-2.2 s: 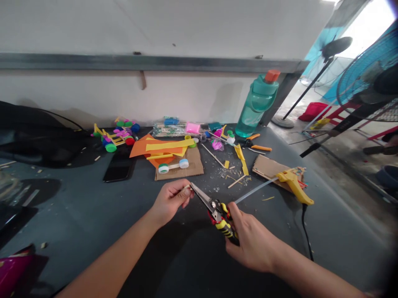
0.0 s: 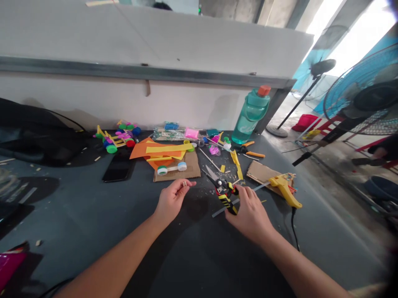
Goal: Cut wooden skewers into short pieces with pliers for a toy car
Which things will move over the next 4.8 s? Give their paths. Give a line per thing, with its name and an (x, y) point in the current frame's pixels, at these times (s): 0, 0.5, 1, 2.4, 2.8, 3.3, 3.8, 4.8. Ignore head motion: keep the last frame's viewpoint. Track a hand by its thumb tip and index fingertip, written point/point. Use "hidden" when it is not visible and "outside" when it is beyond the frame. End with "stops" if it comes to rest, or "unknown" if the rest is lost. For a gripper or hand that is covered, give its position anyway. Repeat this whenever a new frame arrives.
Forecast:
yellow and black cutting pliers: (223, 190) (211, 207) (199, 247) (199, 247) (199, 247) (199, 247) (199, 247) (220, 200)
short wooden skewer pieces: (184, 184) (161, 172) (209, 196) (221, 200) (220, 203) (219, 202) (196, 180) (176, 168)
left hand: (190, 187)/(192, 187) (170, 173)/(171, 172) (211, 200)/(208, 176) (212, 204)/(217, 207) (218, 208)/(220, 216) (220, 210)/(228, 205) (200, 184)/(201, 190) (176, 172)/(171, 181)
right hand: (229, 208)/(232, 187) (223, 225)/(220, 196) (222, 202)/(217, 195) (223, 197)/(223, 197) (223, 198)/(224, 198) (219, 203)/(219, 204) (212, 254)/(211, 212) (236, 225)/(228, 195)

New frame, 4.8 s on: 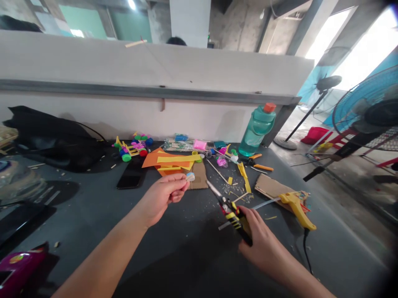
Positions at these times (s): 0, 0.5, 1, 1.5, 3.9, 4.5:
yellow and black cutting pliers: (229, 212) (234, 219) (233, 224) (233, 227) (232, 227) (235, 223)
short wooden skewer pieces: (188, 179) (199, 189) (199, 194) (199, 199) (200, 202) (203, 202)
left hand: (189, 182)/(183, 190) (197, 193)/(188, 201) (197, 194)/(188, 203) (197, 196)/(192, 207) (199, 197)/(198, 211) (201, 200)/(202, 214)
right hand: (246, 241)/(236, 208) (236, 246)/(229, 220) (239, 253)/(233, 228) (240, 256)/(234, 236) (235, 255)/(232, 232) (235, 251)/(233, 231)

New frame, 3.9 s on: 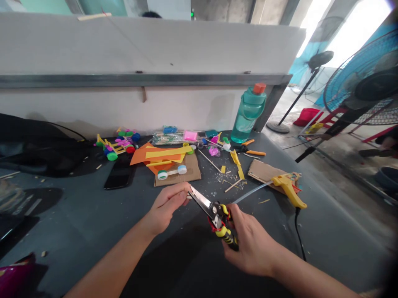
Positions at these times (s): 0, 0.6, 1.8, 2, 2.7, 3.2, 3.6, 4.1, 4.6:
left hand: (187, 191)/(187, 205) (189, 194)/(191, 208) (190, 198)/(191, 208) stops
right hand: (229, 242)/(224, 221) (229, 238)/(226, 219) (229, 241)/(227, 224) (228, 240)/(227, 222) (227, 241)/(225, 223) (228, 244)/(226, 226) (228, 241)/(227, 226) (226, 239)/(226, 222) (224, 235)/(226, 220)

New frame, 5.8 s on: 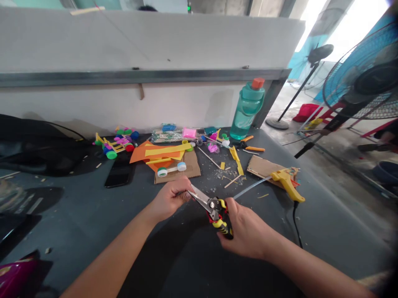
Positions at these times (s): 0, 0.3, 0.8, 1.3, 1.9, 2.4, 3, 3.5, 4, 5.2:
yellow and black cutting pliers: (217, 212) (218, 211) (225, 202) (216, 211) (218, 213) (218, 210) (215, 212) (216, 219) (219, 212) (218, 214)
left hand: (194, 194)/(191, 202) (195, 191)/(194, 200) (191, 188)/(189, 198) (191, 191)/(193, 196) (192, 192)/(195, 201) (191, 190)/(195, 194) (191, 193)/(198, 199) (191, 197)/(192, 210) (192, 194)/(189, 207) (192, 195)/(195, 202)
right hand: (222, 231)/(224, 215) (225, 231)/(226, 217) (225, 222)/(227, 205) (222, 235)/(222, 215) (223, 235)/(223, 219) (223, 232)/(225, 215) (220, 236)/(221, 214) (222, 244)/(222, 221) (222, 233)/(224, 216) (224, 236)/(225, 219)

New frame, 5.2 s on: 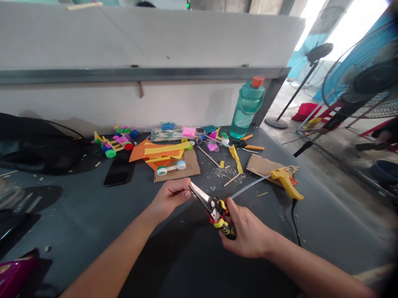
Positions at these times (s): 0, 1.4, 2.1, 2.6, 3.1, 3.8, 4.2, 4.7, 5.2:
yellow and black cutting pliers: (218, 212) (230, 195) (212, 181) (207, 171) stops
short wooden skewer pieces: (189, 190) (193, 193) (176, 173) (182, 178) (205, 192) (210, 197) stops
left hand: (192, 193)/(195, 200) (194, 192)/(197, 198) (178, 176)/(181, 182) (184, 181)/(187, 187) (206, 196)/(209, 204) (211, 200)/(212, 210) (208, 201)/(216, 204) (209, 200)/(213, 211) (209, 202)/(211, 197)
right hand: (223, 233)/(225, 217) (224, 214)/(229, 199) (218, 193)/(221, 191) (213, 181)/(215, 181) (206, 194)/(203, 189) (210, 196)/(210, 195) (215, 189)/(215, 192) (210, 192)/(210, 197) (212, 192)/(211, 195)

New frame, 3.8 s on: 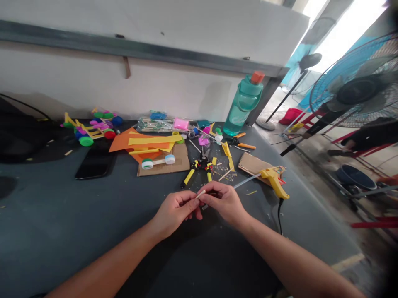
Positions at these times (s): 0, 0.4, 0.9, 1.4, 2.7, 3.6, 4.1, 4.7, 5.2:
yellow and black cutting pliers: (201, 166) (201, 166) (201, 166) (201, 166) (201, 166) (192, 170) (196, 180) (203, 196) (200, 196)
short wooden skewer pieces: (200, 195) (202, 195) (202, 192) (202, 194) (199, 200) (181, 183) (195, 201) (171, 168) (168, 168)
left hand: (201, 199)/(202, 209) (198, 201)/(206, 204) (200, 200)/(203, 211) (199, 201)/(201, 195) (202, 202)/(201, 206) (187, 181)/(184, 188) (198, 192)/(193, 205) (171, 169)/(174, 169) (167, 169)/(171, 172)
right hand: (201, 195)/(200, 194) (207, 187)/(206, 190) (201, 191)/(201, 196) (203, 190)/(202, 194) (199, 196)/(200, 198) (208, 188)/(209, 168) unknown

